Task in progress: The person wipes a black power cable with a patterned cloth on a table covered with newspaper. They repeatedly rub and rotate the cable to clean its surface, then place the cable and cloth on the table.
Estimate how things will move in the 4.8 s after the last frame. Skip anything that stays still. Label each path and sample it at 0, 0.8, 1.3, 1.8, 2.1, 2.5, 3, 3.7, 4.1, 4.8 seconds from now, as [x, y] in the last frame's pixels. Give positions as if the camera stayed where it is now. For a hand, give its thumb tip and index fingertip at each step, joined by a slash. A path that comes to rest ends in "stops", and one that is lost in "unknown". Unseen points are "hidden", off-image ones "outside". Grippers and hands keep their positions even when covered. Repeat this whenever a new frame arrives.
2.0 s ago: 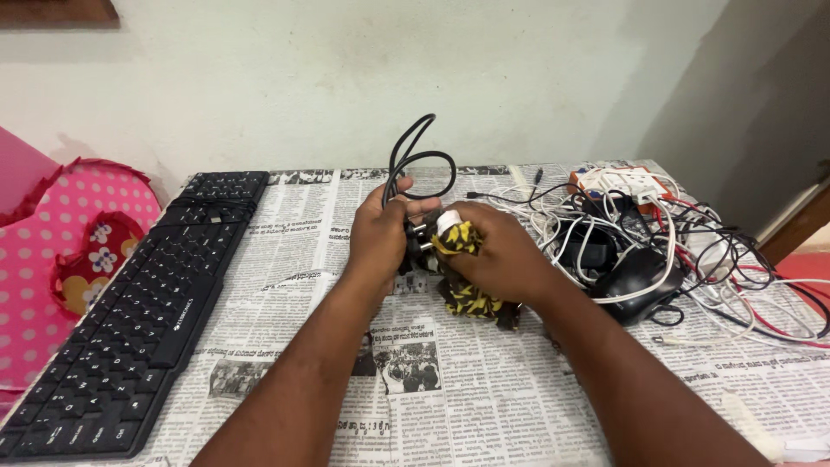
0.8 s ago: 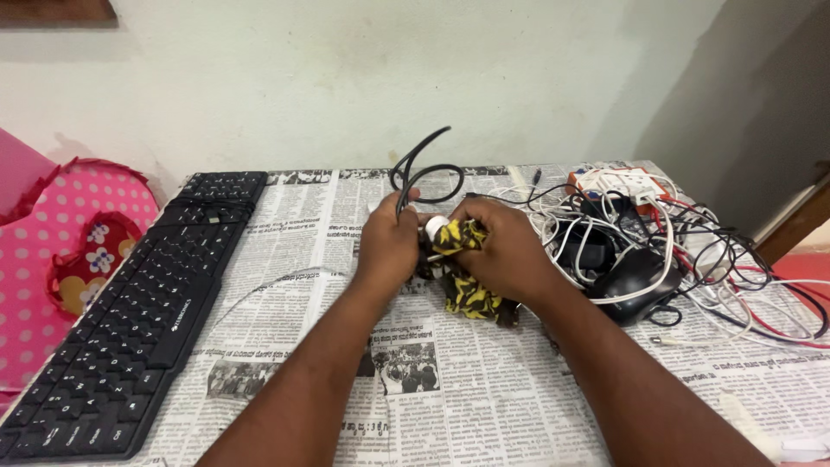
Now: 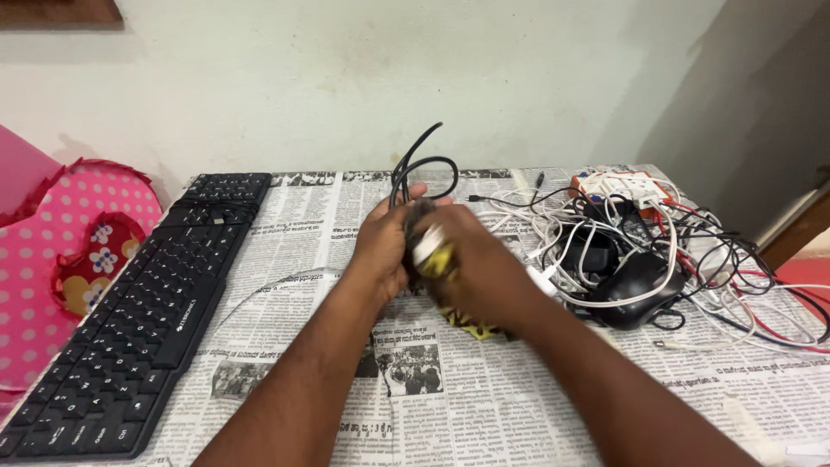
black power cable: [402, 184] [379, 174] [404, 186] [394, 159] [408, 178] [457, 168] [468, 171] [403, 176] [420, 162] [429, 161]
yellow and black patterned cloth: [444, 266] [415, 233] [488, 246] [488, 253] [487, 246] [441, 247] [462, 257] [478, 250] [488, 237] [511, 230]
left hand: [416, 203]/[426, 189] [386, 187]/[400, 199] [394, 172]/[421, 177] [365, 186]/[396, 205] [394, 213]/[396, 213] [406, 197]/[398, 204] [419, 212]/[419, 211] [357, 160]/[365, 151] [390, 168]/[395, 162] [435, 274]/[406, 254]
right hand: [432, 265]/[432, 223] [421, 265]/[396, 241] [499, 187]/[510, 168] [486, 196]/[502, 184] [511, 183]/[532, 159] [436, 256]/[433, 195] [455, 243]/[450, 198] [474, 241]/[464, 187] [482, 209]/[488, 170] [530, 167]/[549, 156]

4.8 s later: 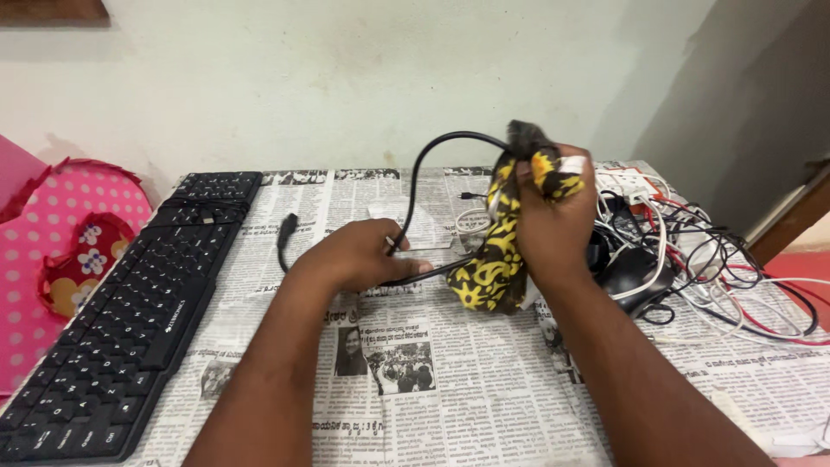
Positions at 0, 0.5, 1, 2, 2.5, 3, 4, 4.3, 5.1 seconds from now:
black power cable: [421, 158] [447, 137] [461, 102] [530, 199] [462, 138] [477, 147] [456, 152] [410, 132] [388, 160]
yellow and black patterned cloth: [503, 227] [507, 224] [487, 236] [496, 239] [484, 248] [505, 245] [482, 247] [456, 260] [483, 296]
left hand: [428, 272]/[399, 253] [435, 216]/[427, 226] [452, 222]/[445, 230] [457, 252]/[453, 252] [447, 268]/[448, 244] [444, 262]/[454, 237] [464, 233]/[455, 239] [434, 203]/[427, 222] [394, 203]/[398, 206]
right hand: [522, 164]/[541, 153] [555, 157]/[549, 159] [528, 168]/[499, 176] [518, 180]/[534, 173] [499, 189]/[499, 183] [542, 191]/[532, 183] [500, 182]/[492, 185] [457, 210]/[450, 214] [466, 243]/[512, 219]

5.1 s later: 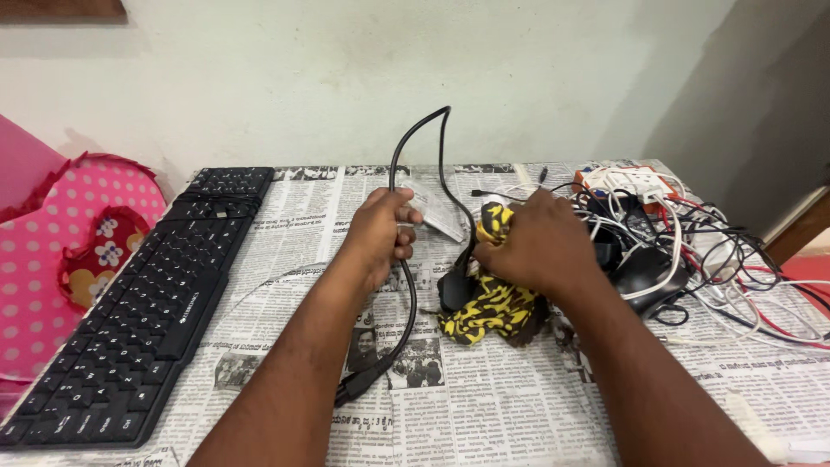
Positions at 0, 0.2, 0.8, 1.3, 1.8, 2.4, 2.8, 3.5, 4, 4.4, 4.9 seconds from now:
black power cable: [398, 156] [371, 156] [371, 150] [421, 175] [423, 180] [410, 162] [432, 126] [393, 212] [421, 209] [420, 196] [387, 223]
yellow and black patterned cloth: [493, 292] [486, 284] [486, 284] [486, 284] [486, 284] [486, 284] [486, 284] [486, 284] [486, 284] [486, 284] [465, 283]
left hand: [404, 199]/[408, 202] [380, 185]/[393, 175] [384, 247]/[392, 235] [416, 240]/[412, 231] [420, 236]/[416, 231] [399, 192]/[383, 160] [405, 152]/[408, 187] [353, 142]/[373, 150] [433, 183]/[409, 154] [442, 194]/[444, 209] [408, 202]/[406, 214]
right hand: [476, 240]/[522, 215] [469, 212]/[494, 172] [467, 259]/[442, 243] [454, 271]/[433, 261] [425, 283]/[438, 236] [498, 205]/[463, 163] [496, 186]/[489, 143] [380, 279]/[407, 202] [412, 264]/[427, 225] [415, 240]/[452, 231] [478, 312]/[464, 248]

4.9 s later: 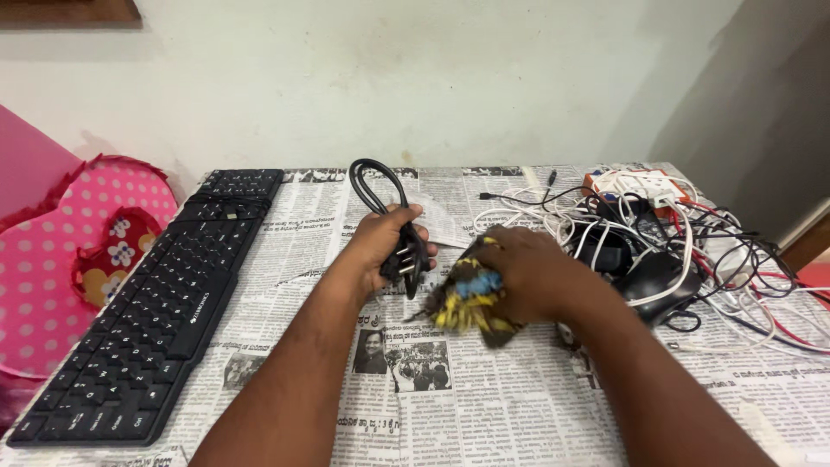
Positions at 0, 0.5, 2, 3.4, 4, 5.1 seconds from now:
black power cable: [396, 227] [453, 279] [400, 192] [392, 217] [427, 265] [436, 266]
yellow and black patterned cloth: [473, 288] [452, 222] [431, 294] [479, 247] [448, 232] [498, 219]
left hand: [417, 207]/[414, 219] [451, 224]/[477, 244] [364, 170]/[436, 201] [361, 172]/[407, 190] [424, 198]/[459, 224] [425, 188]/[460, 203]
right hand: [486, 317]/[472, 252] [480, 225]/[481, 162] [443, 293]/[427, 259] [475, 228]/[487, 191] [441, 258]/[439, 200] [457, 243]/[468, 208]

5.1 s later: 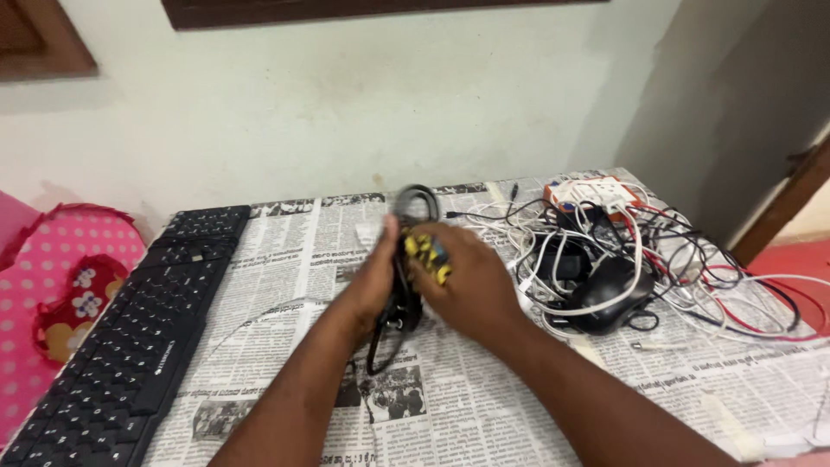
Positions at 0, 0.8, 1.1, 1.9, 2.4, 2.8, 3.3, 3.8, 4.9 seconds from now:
black power cable: [399, 292] [416, 308] [397, 327] [412, 308] [406, 292] [407, 320] [417, 311] [413, 302] [395, 274]
yellow and black patterned cloth: [428, 254] [447, 226] [400, 261] [430, 212] [438, 253] [417, 223] [433, 214] [443, 203] [446, 198]
left hand: [379, 218]/[419, 227] [409, 233]/[440, 290] [409, 251]/[435, 258] [405, 224]/[450, 269] [400, 225]/[435, 233] [416, 251]/[427, 262] [423, 248]/[426, 253] [418, 246]/[432, 261] [383, 225]/[420, 215]
right hand: [414, 269]/[422, 234] [439, 234]/[445, 201] [404, 288]/[391, 254] [435, 250]/[422, 209] [427, 265]/[431, 241] [432, 263]/[415, 230] [449, 251]/[439, 218] [452, 248]/[447, 200] [449, 232]/[450, 192]

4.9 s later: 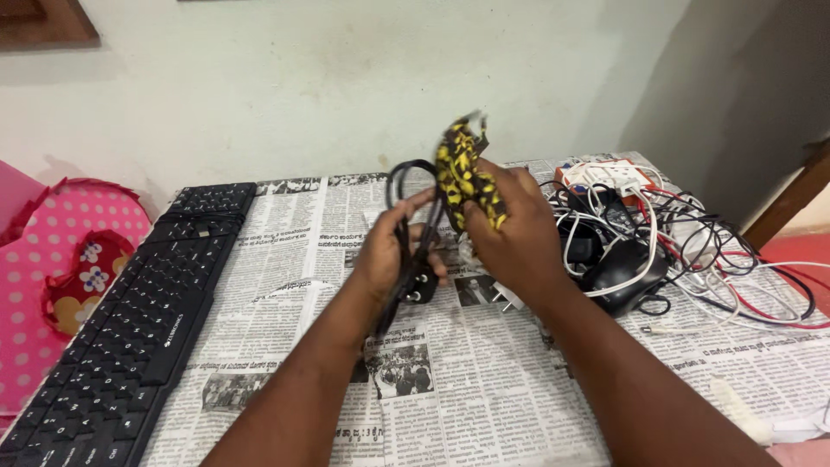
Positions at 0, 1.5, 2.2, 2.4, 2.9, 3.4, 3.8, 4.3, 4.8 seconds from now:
black power cable: [410, 253] [401, 237] [365, 222] [360, 218] [369, 216] [363, 222] [375, 226] [358, 231] [356, 225]
yellow and black patterned cloth: [467, 175] [437, 198] [437, 208] [429, 224] [431, 225] [406, 230] [437, 191] [417, 241] [401, 237]
left hand: [399, 202]/[437, 194] [375, 180]/[398, 205] [357, 180]/[357, 186] [336, 184]/[354, 205] [346, 167]/[378, 164] [330, 180]/[365, 189] [345, 177]/[376, 188] [316, 175]/[353, 186] [320, 180]/[360, 187]
right hand: [469, 211]/[471, 170] [444, 232]/[466, 206] [430, 239]/[439, 202] [419, 258]/[420, 214] [430, 261]/[429, 215] [426, 279]/[414, 239] [435, 234]/[443, 192] [423, 265]/[422, 239] [429, 269]/[415, 240]

